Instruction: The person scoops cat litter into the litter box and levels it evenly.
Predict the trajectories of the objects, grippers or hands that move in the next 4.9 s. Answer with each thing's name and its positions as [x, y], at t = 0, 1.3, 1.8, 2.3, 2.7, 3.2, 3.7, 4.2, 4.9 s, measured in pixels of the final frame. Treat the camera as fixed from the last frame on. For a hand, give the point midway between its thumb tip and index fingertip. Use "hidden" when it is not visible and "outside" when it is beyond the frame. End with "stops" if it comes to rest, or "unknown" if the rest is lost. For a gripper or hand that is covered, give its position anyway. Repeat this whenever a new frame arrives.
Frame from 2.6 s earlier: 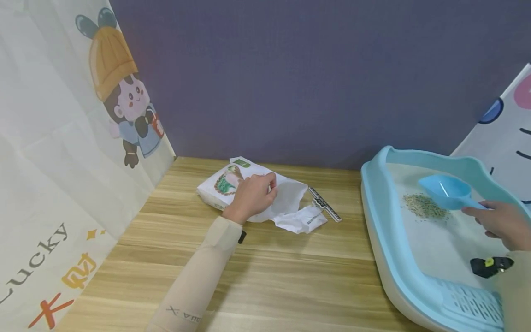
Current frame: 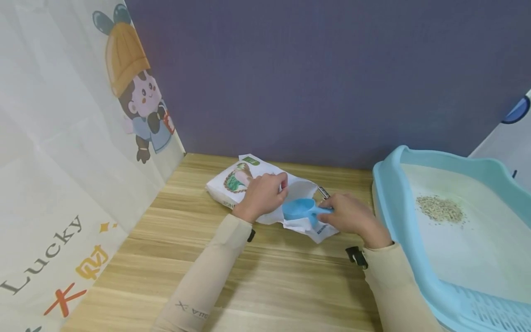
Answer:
blue plastic scoop: [303, 210] [296, 209] [295, 208] [292, 207] [292, 206] [290, 206] [290, 204] [289, 203] [293, 201]
right hand: [321, 214] [310, 214] [306, 211] [302, 212] [301, 212] [297, 211] [296, 211] [299, 213] [308, 211]

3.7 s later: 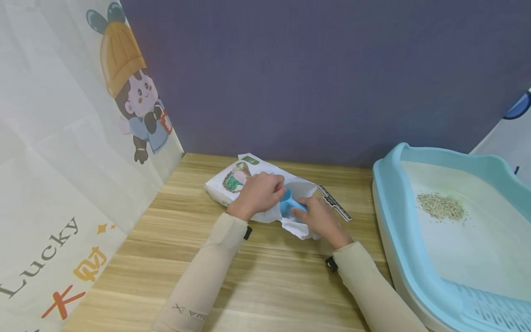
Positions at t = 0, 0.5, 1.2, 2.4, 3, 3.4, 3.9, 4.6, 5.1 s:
blue plastic scoop: [289, 204] [288, 202] [292, 200] [293, 200] [298, 198] [302, 197] [304, 198] [311, 196] [322, 192]
right hand: [295, 211] [298, 213] [307, 211] [309, 214] [317, 211] [324, 213] [328, 215] [338, 214] [351, 212]

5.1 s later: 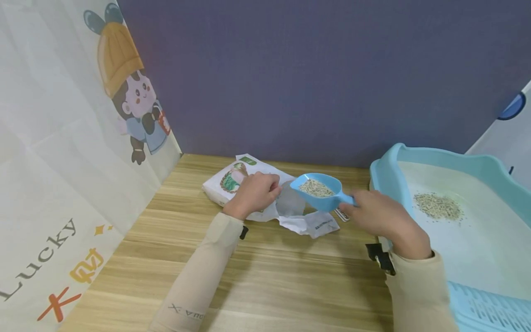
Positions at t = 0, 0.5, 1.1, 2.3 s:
blue plastic scoop: [320, 192] [333, 182] [353, 168] [398, 163]
right hand: [349, 211] [361, 203] [381, 195] [429, 193]

